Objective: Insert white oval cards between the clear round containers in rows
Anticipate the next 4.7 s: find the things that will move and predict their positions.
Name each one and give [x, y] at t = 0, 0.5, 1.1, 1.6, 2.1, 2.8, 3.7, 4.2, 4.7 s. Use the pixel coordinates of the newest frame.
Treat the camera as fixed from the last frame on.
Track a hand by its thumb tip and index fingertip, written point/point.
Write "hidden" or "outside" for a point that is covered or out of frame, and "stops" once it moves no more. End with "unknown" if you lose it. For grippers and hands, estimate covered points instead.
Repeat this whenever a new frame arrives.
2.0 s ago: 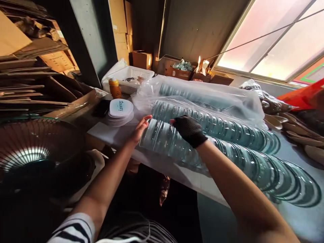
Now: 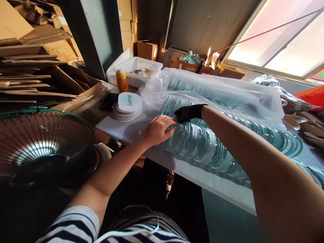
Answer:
left hand: [173, 129]/[177, 125] [172, 128]/[176, 124] [188, 142]/[194, 130] [186, 141]/[191, 130] [202, 152]/[208, 137] [200, 150]/[203, 135] [204, 152]/[208, 134] [203, 151]/[209, 134] [216, 161]/[223, 144]
right hand: [179, 122]/[177, 124] [172, 150]/[173, 148] [195, 124]/[194, 126] [183, 162]/[182, 160] [211, 129]/[207, 130] [210, 140]/[210, 139] [207, 134]/[205, 134] [208, 163]/[207, 162] [230, 137]/[226, 139]

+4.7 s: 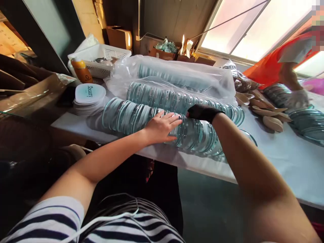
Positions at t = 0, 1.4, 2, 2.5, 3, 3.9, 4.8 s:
left hand: [176, 137]/[181, 121] [180, 140]/[186, 124] [172, 135]/[177, 120] [186, 136]/[186, 119] [185, 136]/[187, 119] [198, 144]/[204, 127] [211, 145]/[216, 126]
right hand: [190, 115]/[189, 118] [188, 116]/[187, 116] [200, 139]/[198, 137] [189, 120]/[191, 119] [193, 117]/[192, 116] [203, 122]/[201, 124] [223, 132]/[221, 133]

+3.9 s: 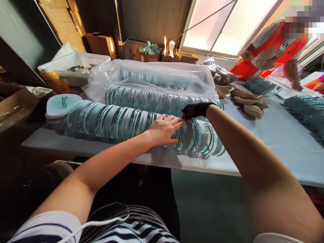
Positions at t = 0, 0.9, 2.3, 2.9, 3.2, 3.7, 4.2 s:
left hand: [180, 140]/[184, 122] [192, 140]/[195, 120] [206, 147]/[213, 129] [204, 147]/[213, 130] stops
right hand: [185, 118]/[184, 120] [203, 125]/[202, 126] [209, 116]/[213, 121] [219, 151]/[221, 155] [210, 160]/[210, 164] [212, 157]/[209, 155] [210, 155]/[213, 156]

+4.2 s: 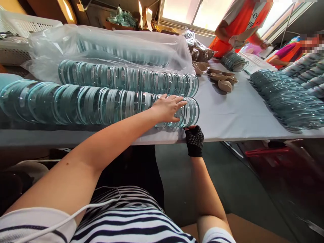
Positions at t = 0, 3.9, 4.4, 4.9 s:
stack of white oval cards: [6, 82] [75, 92] [113, 124] [115, 124]
left hand: [179, 120]/[187, 102] [92, 123]/[63, 94] [112, 128]/[108, 112] [115, 129]/[119, 124]

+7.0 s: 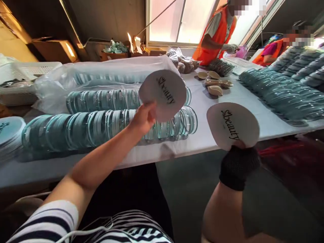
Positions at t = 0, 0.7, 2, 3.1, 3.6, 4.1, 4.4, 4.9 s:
stack of white oval cards: [163, 95] [190, 95] [181, 96] [171, 92] [169, 93] [171, 93] [177, 96] [165, 89]
white oval card: [233, 126] [194, 126] hidden hidden hidden hidden hidden hidden
white oval card: hidden hidden hidden hidden hidden hidden [183, 93] [200, 121]
left hand: [158, 101]/[158, 100] [185, 95]/[185, 94] [181, 99]/[180, 99] [168, 94]/[167, 92] [168, 94]/[168, 94] [168, 95]/[169, 95] [173, 102]/[173, 102] [163, 95]/[163, 94]
right hand: [238, 139]/[233, 143] [202, 125]/[203, 126] unknown

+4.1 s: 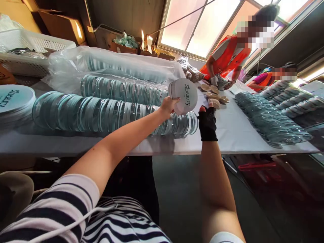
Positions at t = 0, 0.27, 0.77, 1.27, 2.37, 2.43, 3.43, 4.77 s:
stack of white oval cards: [183, 97] [190, 100] [180, 92] [169, 94] [173, 92] [176, 93] [172, 96] [160, 90]
white oval card: hidden [194, 99] [204, 126] [175, 130] hidden hidden hidden hidden
white oval card: hidden hidden hidden hidden hidden hidden [178, 95] [161, 128]
left hand: [180, 98]/[181, 98] [185, 104]/[185, 105] [176, 96]/[177, 96] [168, 94]/[166, 94] [171, 95]/[171, 95] [172, 95]/[172, 95] [171, 102]/[169, 105] [157, 91]/[155, 88]
right hand: [200, 109]/[202, 106] [192, 107]/[205, 99] [206, 130]/[209, 132] [182, 128]/[183, 129] unknown

